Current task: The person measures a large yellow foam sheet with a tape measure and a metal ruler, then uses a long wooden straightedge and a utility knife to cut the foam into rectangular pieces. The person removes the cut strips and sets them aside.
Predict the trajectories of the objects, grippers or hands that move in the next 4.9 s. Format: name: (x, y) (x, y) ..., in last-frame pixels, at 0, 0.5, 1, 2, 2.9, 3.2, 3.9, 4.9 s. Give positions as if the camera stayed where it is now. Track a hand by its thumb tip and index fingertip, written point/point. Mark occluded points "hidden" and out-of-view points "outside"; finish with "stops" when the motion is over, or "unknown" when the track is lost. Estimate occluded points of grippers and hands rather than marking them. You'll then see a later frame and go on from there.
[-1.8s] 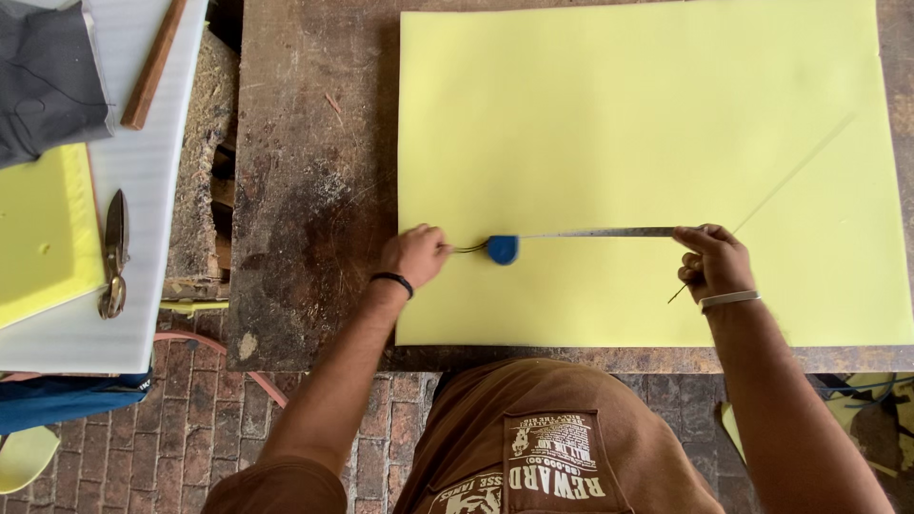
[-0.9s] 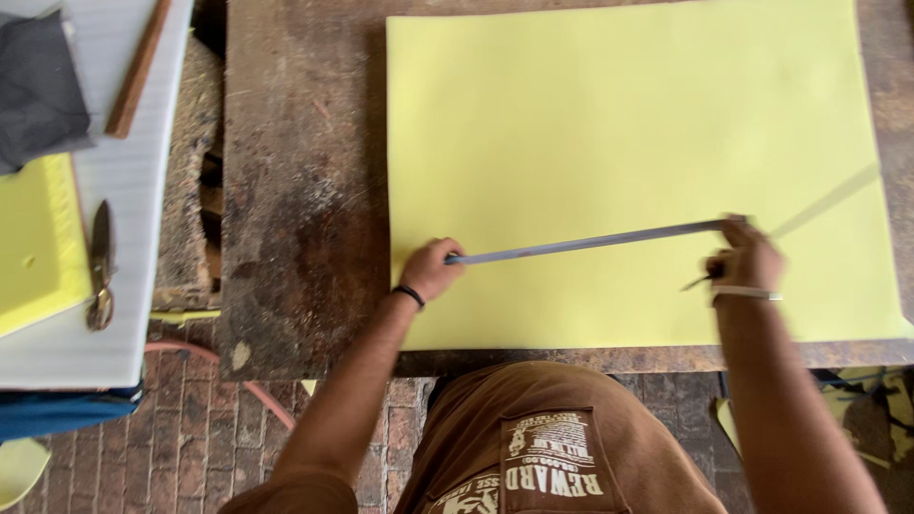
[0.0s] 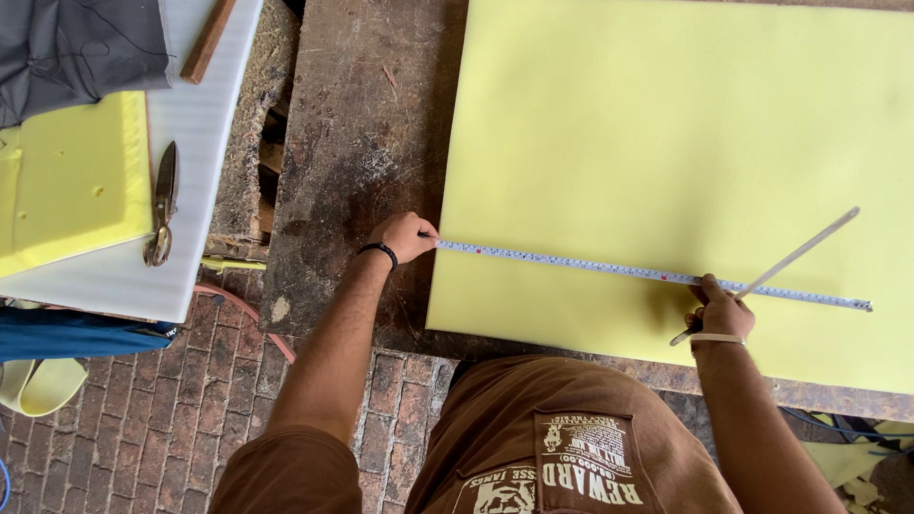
blue tape measure: (426, 238) (421, 237) (421, 238) (396, 244) (386, 238) (385, 241) (412, 120) (401, 117)
thin metal ruler: (767, 276) (823, 276) (828, 278) (910, 370) outside (913, 383) (862, 251) (895, 204)
left hand: (437, 243)/(436, 242) (428, 240)/(430, 240) (428, 242)/(430, 241) (409, 249)/(406, 244) (402, 246)/(398, 244) (402, 247)/(398, 247) (426, 122)/(427, 120) (414, 116)/(413, 116)
right hand: (710, 275)/(710, 285) (761, 272)/(763, 282) (771, 269)/(769, 282) (897, 414)/(906, 404) outside outside (856, 295)/(857, 290) (897, 246)/(901, 241)

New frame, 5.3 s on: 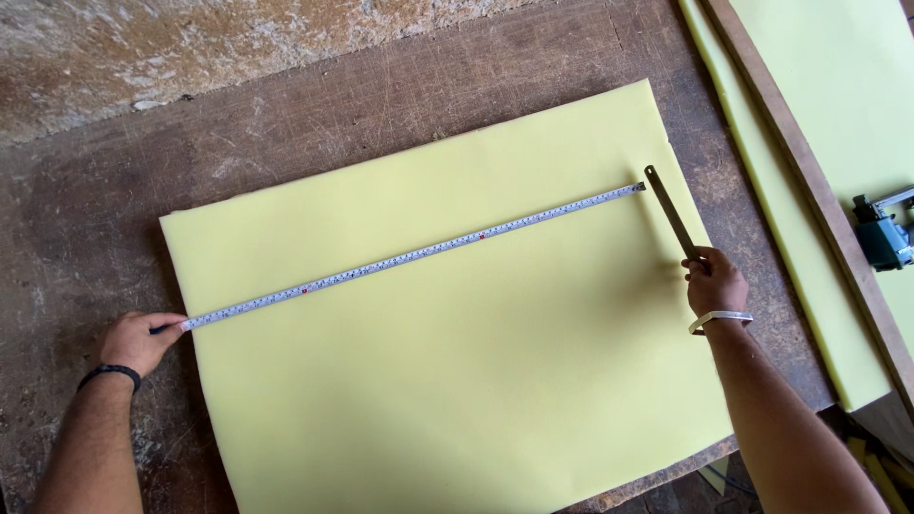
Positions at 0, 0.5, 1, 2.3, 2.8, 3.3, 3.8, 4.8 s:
blue tape measure: (166, 328) (163, 331) (192, 368) (561, 373) (539, 399) stops
thin metal ruler: (676, 224) (671, 231) (728, 302) (868, 319) (762, 431) (733, 425) (739, 431) (745, 421)
long wooden straightedge: (828, 211) (828, 211) (828, 211) (817, 231) (673, 293) (614, 287) (598, 288) (582, 298)
left hand: (184, 327)/(184, 328) (180, 330)/(179, 328) (212, 368)/(209, 361) (594, 381)/(585, 359) (630, 339)/(622, 309) (686, 315)/(665, 264) (679, 316)/(662, 263) (681, 310)/(663, 257)
right hand: (692, 264)/(692, 254) (691, 263)/(690, 252) (722, 346)/(733, 335) (876, 360)/(892, 346) (773, 463)/(792, 446) (752, 456)/(768, 432) (755, 454)/(769, 432) (760, 444)/(774, 423)

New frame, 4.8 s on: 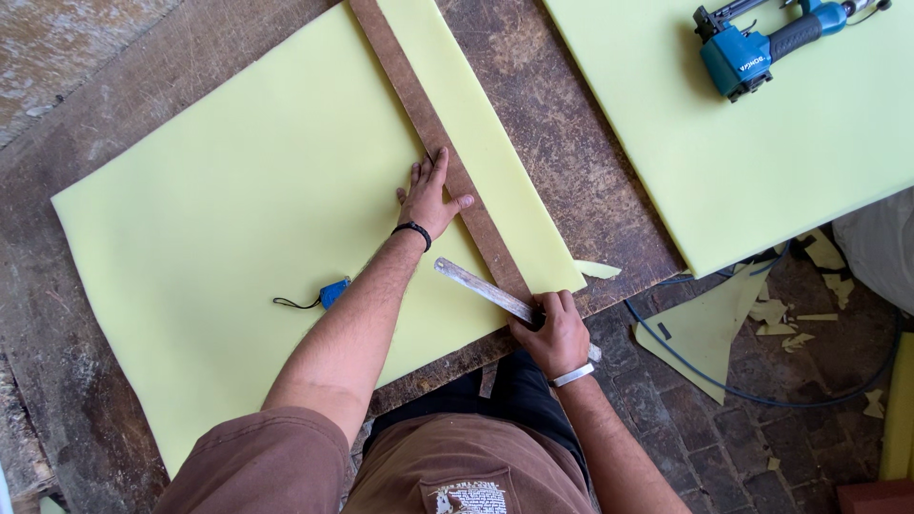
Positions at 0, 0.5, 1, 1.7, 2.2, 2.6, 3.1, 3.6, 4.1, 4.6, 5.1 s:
thin metal ruler: (500, 298) (494, 306) (512, 251) (385, 19) (360, 3) (381, 46) (435, 152) (531, 309) (581, 370) (486, 229) (397, 67)
bundle of yellow foam strips: hidden hidden hidden hidden hidden hidden hidden hidden (474, 135) (471, 128) (469, 107)
left hand: (470, 198)/(442, 146) (470, 201)/(442, 149) (468, 213)/(428, 138) (453, 222)/(423, 141) (452, 218)/(423, 140) (452, 218)/(424, 141) (448, 211)/(422, 134) (459, 205)/(428, 122) (455, 205)/(424, 123) (457, 210)/(421, 129) (459, 217)/(428, 135)
right hand: (512, 320)/(536, 298) (509, 325)/(533, 298) (539, 297)/(546, 274) (435, 110)/(436, 76) (399, 66)/(390, 34) (410, 84)/(396, 50) (459, 194)/(454, 160) (558, 355)/(545, 317) (609, 409)/(595, 379) (512, 259)/(508, 236) (426, 121)/(433, 98)

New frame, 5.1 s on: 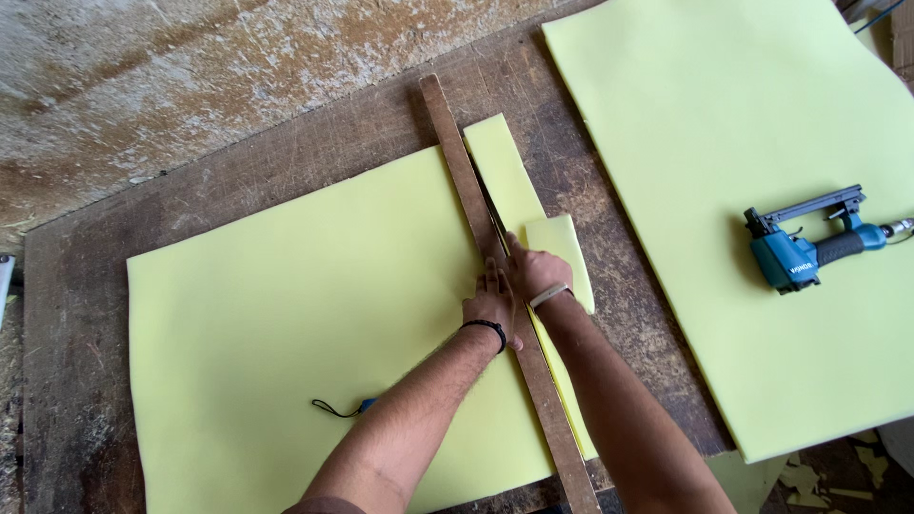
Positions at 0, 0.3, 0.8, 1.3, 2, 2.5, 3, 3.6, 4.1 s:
thin metal ruler: (493, 217) (498, 195) (669, 299) (676, 329) (658, 325) stops
bundle of yellow foam strips: (536, 243) (544, 248) (548, 281) (554, 282) (547, 268) (567, 253) (578, 265) (579, 266) (595, 337)
left hand: (518, 350)/(499, 268) (519, 348)/(498, 266) (519, 346)/(501, 264) (523, 346)/(504, 261) (527, 344)/(506, 261) (527, 346)/(508, 260) (530, 345)/(508, 261) (527, 346)/(507, 262) (559, 404)/(520, 317)
right hand: (502, 258)/(509, 236) (524, 240)/(524, 223) (674, 364)/(663, 358) (648, 359)/(667, 339) (576, 370)/(585, 365) (617, 384)/(654, 336) (645, 388)/(665, 345) (611, 350)/(633, 338) (619, 422)/(628, 380)

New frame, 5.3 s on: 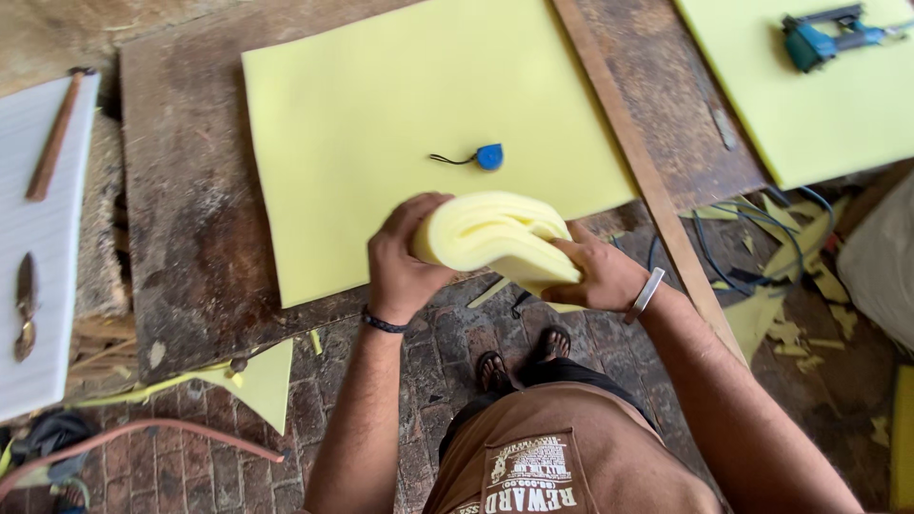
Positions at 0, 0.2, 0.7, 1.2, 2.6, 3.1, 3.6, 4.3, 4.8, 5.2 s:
long wooden straightedge: (628, 143) (628, 143) (628, 143) (628, 143) (628, 143) (628, 143) (628, 143) (602, 92) (579, 104) (331, 239)
bundle of yellow foam strips: (497, 238) (553, 233) (771, 312) outside outside outside outside outside hidden hidden
left hand: (476, 245)/(445, 197) (533, 238)/(507, 196) (726, 351)/(810, 311) (848, 438)/(891, 417) (748, 452)/(769, 429) (725, 434)/(739, 403) (598, 369)/(600, 339) (547, 284)/(546, 268) (579, 243)/(566, 233) (422, 225)/(416, 208)
right hand: (548, 302)/(537, 253) (595, 293)/(603, 264) (889, 359)/(807, 317) outside outside outside (721, 305)/(740, 311) (644, 266)/(678, 245) (685, 256)/(700, 246) (583, 283)/(566, 265)

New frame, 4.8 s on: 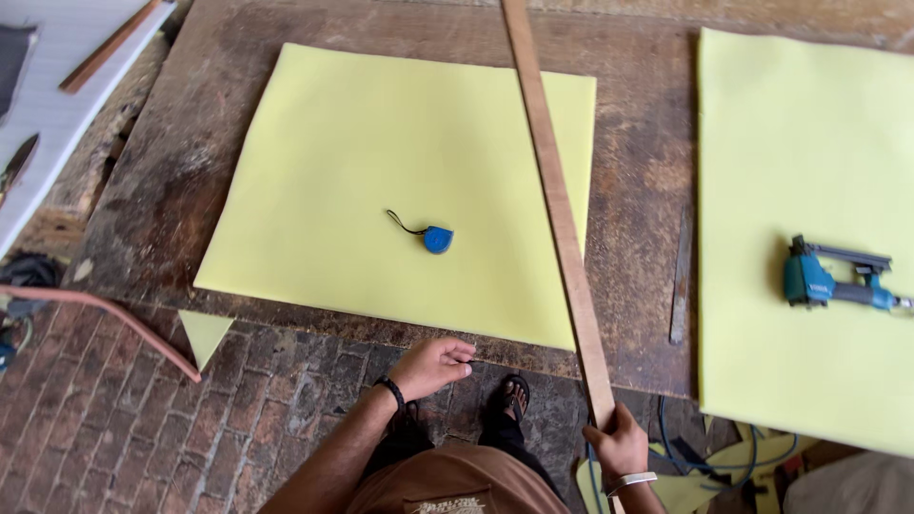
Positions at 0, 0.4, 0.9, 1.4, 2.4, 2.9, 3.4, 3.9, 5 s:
long wooden straightedge: (561, 228) (217, 260) outside outside outside outside (15, 129) outside (27, 158)
left hand: (470, 369)/(471, 350) (286, 297)/(310, 271) outside/(5, 461) outside outside (62, 166)/(77, 171) (92, 160)/(87, 157) (80, 190)/(65, 175) (243, 237)/(248, 242)
right hand: (586, 427)/(607, 425) (468, 403)/(466, 376) (288, 400)/(291, 376) (240, 372)/(246, 357) (175, 242)/(184, 236) (172, 242)/(185, 237) (168, 256)/(187, 252) (196, 280)/(216, 279) (465, 282)/(469, 291)

